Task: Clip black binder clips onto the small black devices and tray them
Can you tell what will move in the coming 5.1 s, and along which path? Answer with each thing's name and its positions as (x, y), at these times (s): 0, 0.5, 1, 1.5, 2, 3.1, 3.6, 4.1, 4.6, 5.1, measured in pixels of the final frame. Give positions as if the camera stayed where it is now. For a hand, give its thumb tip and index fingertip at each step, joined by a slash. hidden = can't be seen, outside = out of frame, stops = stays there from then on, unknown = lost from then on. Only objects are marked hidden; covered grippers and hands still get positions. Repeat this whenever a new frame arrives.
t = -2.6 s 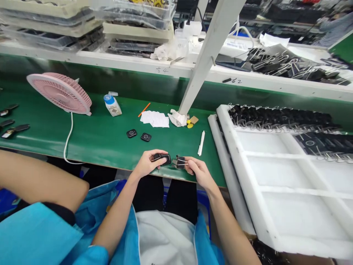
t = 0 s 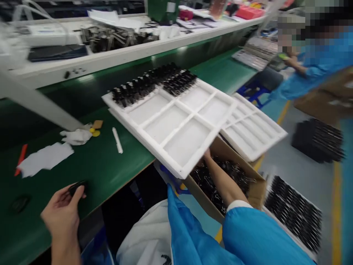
small black device: (79, 189) (84, 194) (75, 195) (71, 194) (83, 193) (62, 200) (72, 196) (84, 190) (89, 189) (92, 195)
black binder clip: hidden hidden (146, 238) (83, 195) (85, 192) (70, 206) (60, 210) (64, 206) (63, 209) (64, 214)
black binder clip: hidden hidden hidden hidden hidden hidden hidden (164, 208) (85, 185) (94, 191)
left hand: (85, 185)/(74, 184) (83, 194)/(80, 194) (67, 199)/(67, 194) (54, 204)/(58, 195) (68, 199)/(71, 193) (68, 192)/(59, 186) (68, 200)/(65, 195) (75, 197)/(72, 190) (74, 201)/(75, 192) (77, 206)/(78, 194)

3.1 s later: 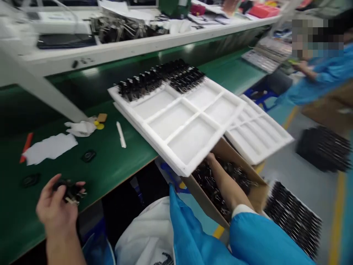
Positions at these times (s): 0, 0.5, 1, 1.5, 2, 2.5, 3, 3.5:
small black device: (66, 188) (68, 189) (80, 184) (85, 184) (86, 191) (93, 190) (91, 190) (109, 198)
black binder clip: (73, 194) (64, 198) (68, 194) (67, 197) (68, 202) (74, 201) (72, 202) (91, 204)
black binder clip: hidden hidden (165, 204) (89, 176) (97, 183) (94, 187) (93, 188) (116, 192)
left hand: (72, 181)/(64, 175) (72, 189)/(69, 183) (78, 187)/(76, 180) (77, 191)/(79, 182) (80, 196)/(82, 184) (86, 194)/(89, 184) (86, 194)/(89, 184) (93, 203)/(95, 178)

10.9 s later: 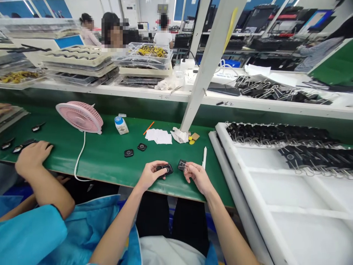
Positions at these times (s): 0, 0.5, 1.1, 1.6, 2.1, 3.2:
small black device: (142, 147) (142, 147) (142, 147) (143, 145) (153, 148) (167, 161)
small black device: (167, 169) (170, 175) (176, 185) (318, 167) (298, 151) (301, 154)
black binder clip: (159, 170) (163, 173) (169, 180) (307, 157) hidden hidden
black binder clip: (182, 166) (177, 176) (185, 184) (331, 175) hidden hidden
left hand: (169, 170)/(168, 165) (171, 174)/(173, 169) (174, 181)/(177, 173) (148, 146)/(141, 143) (158, 149)/(153, 143) (172, 164)/(167, 157)
right hand: (187, 165)/(184, 168) (182, 174)/(176, 172) (180, 187)/(175, 183) (315, 174)/(318, 173) (298, 158)/(299, 157) (295, 156)/(301, 164)

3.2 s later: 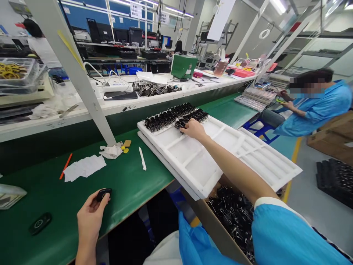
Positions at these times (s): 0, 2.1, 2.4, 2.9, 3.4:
small black device: (104, 194) (102, 204) (110, 209) (109, 206) (100, 204)
black binder clip: hidden hidden (129, 196) (118, 196) (119, 194)
left hand: (109, 194)/(103, 190) (105, 202)/(103, 199) (112, 209)/(112, 205) (112, 205)/(112, 199) (101, 203)/(101, 199)
right hand: (181, 128)/(185, 131) (148, 244)/(147, 227) (133, 194)/(133, 197) (120, 194)/(120, 193) (122, 198)/(122, 192)

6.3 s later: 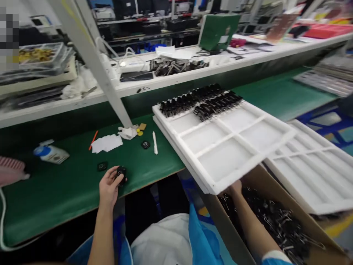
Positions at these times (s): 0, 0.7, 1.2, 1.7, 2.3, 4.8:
small black device: (121, 174) (124, 176) (128, 179) (129, 179) (173, 163) (187, 120)
small black device: (146, 144) (146, 144) (146, 144) (146, 144) (146, 144) (125, 170)
black binder clip: (122, 180) (117, 180) (121, 183) (121, 183) (164, 159) hidden
black binder clip: hidden (138, 172) (134, 177) (135, 177) (184, 166) hidden
left hand: (122, 173)/(118, 167) (125, 178)/(124, 171) (129, 181)/(131, 174) (129, 180)/(131, 173) (143, 167)/(145, 152) (125, 169)/(123, 166)

